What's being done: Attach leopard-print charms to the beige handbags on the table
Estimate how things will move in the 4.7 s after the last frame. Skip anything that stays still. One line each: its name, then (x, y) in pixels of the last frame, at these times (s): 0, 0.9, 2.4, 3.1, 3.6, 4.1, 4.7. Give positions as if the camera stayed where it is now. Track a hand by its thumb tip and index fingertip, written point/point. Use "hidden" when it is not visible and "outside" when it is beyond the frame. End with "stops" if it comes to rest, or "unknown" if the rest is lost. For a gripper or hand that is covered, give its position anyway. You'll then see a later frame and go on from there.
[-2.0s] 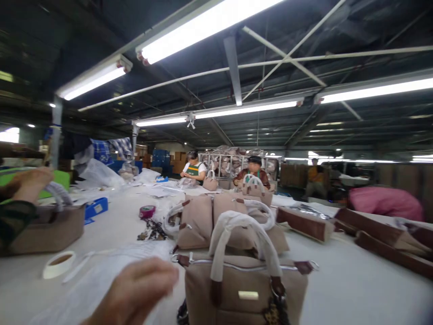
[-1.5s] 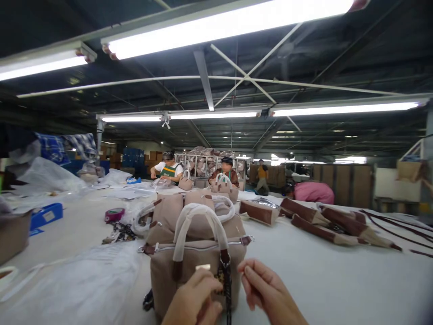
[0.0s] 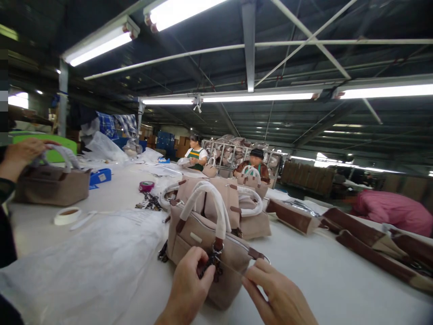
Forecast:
beige handbag with wrapped handles: (208, 255) (208, 255) (208, 255) (210, 251) (205, 251) (201, 249) (199, 251)
thin plastic loop fastener: (231, 268) (229, 269) (223, 269) (220, 255) (216, 255) (216, 245) (218, 251)
left hand: (209, 265)/(206, 269) (209, 272)/(212, 273) (206, 263)/(212, 258) (203, 235)/(203, 241) (205, 234)/(202, 242) (207, 249)/(211, 254) (217, 251)/(213, 258)

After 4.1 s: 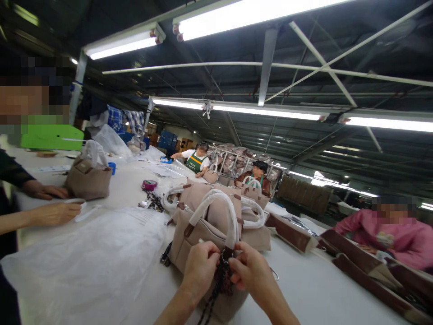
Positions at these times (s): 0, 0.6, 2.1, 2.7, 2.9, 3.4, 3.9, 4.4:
beige handbag with wrapped handles: (211, 257) (210, 259) (211, 252) (218, 258) (220, 263) (218, 265) (214, 264) (212, 265)
leopard-print charm with cord: (223, 276) (227, 282) (226, 277) (245, 284) stops
thin plastic loop fastener: (226, 255) (228, 261) (232, 250) (244, 252) (248, 257) (248, 254) (247, 253) hidden
left hand: (216, 258)/(221, 263) (227, 261)/(223, 268) (224, 245)/(222, 255) (240, 251)/(237, 255) (247, 256)/(241, 257) (245, 256)/(240, 257) (243, 255)/(238, 256) (242, 255)/(238, 260)
right hand: (230, 261)/(227, 254) (235, 273)/(229, 265) (241, 253)/(245, 245) (248, 246)/(243, 254) (253, 250)/(247, 261) (253, 251)/(247, 263) (251, 252)/(245, 263) (249, 254)/(246, 268)

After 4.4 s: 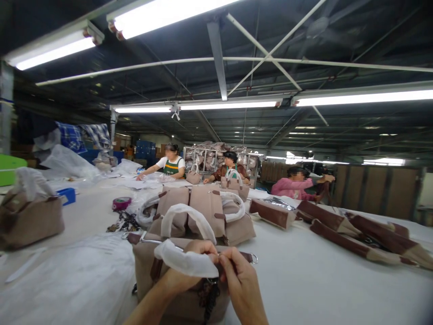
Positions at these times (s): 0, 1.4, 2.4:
beige handbag with wrapped handles: (183, 282) (180, 281) (168, 284)
left hand: (216, 258)/(214, 265) (212, 266)/(209, 274) (205, 271)/(209, 284)
right hand: (221, 255)/(221, 271) (218, 262)/(218, 278) (212, 270)/(214, 284)

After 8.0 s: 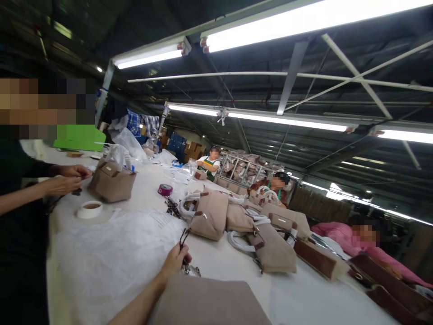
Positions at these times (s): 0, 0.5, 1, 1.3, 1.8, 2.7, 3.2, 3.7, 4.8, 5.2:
leopard-print charm with cord: (187, 262) (191, 266) (205, 269) (244, 313) outside outside outside outside (277, 315) (270, 305)
left hand: (190, 244)/(188, 251) (192, 240)/(187, 247) (201, 238)/(204, 242) (236, 253)/(233, 259) (250, 275)/(247, 277) (285, 305)/(264, 313) (276, 301)/(267, 315) (284, 287)/(273, 299) (290, 270)/(285, 272) (285, 265)/(281, 270)

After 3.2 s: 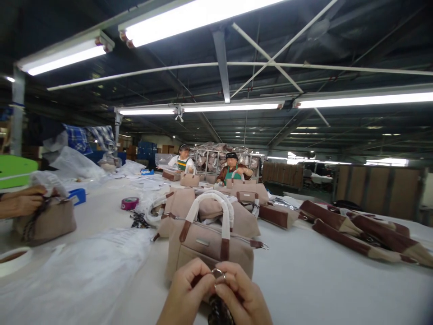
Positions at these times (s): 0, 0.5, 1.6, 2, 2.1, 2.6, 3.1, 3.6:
beige handbag with wrapped handles: (210, 255) (210, 255) (209, 268) (208, 266) (209, 266) (208, 271) (210, 276) (206, 273)
leopard-print charm with cord: (219, 305) (223, 304) (223, 286) (218, 280) (220, 281) (232, 281) (235, 277) (241, 282)
left hand: (214, 276)/(208, 292) (220, 260)/(214, 275) (232, 241)/(228, 245) (229, 239)/(226, 245) (229, 239)/(226, 245) (229, 242)/(228, 244) (238, 245)/(238, 245) (236, 244)/(237, 243)
right hand: (218, 285)/(215, 274) (222, 296)/(224, 295) (222, 260)/(225, 265) (222, 252)/(225, 261) (225, 252)/(227, 261) (235, 254)/(238, 263) (245, 257)/(247, 258) (241, 258)/(246, 269)

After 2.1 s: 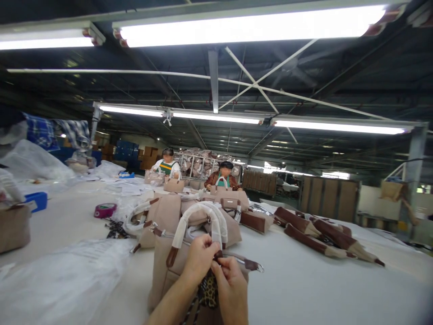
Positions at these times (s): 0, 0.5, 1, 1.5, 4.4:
beige handbag with wrapped handles: (196, 275) (195, 280) (197, 285) (193, 283) hidden
leopard-print charm with cord: (208, 289) (218, 287) (221, 283) (227, 286) hidden
left hand: (217, 246)/(214, 252) (217, 249)/(216, 252) (226, 251)/(225, 251) (223, 251)/(224, 250) (50, 233)/(42, 232)
right hand: (214, 259)/(215, 268) (222, 261)/(225, 270) (231, 263)/(233, 264) (227, 264)/(232, 274) unknown

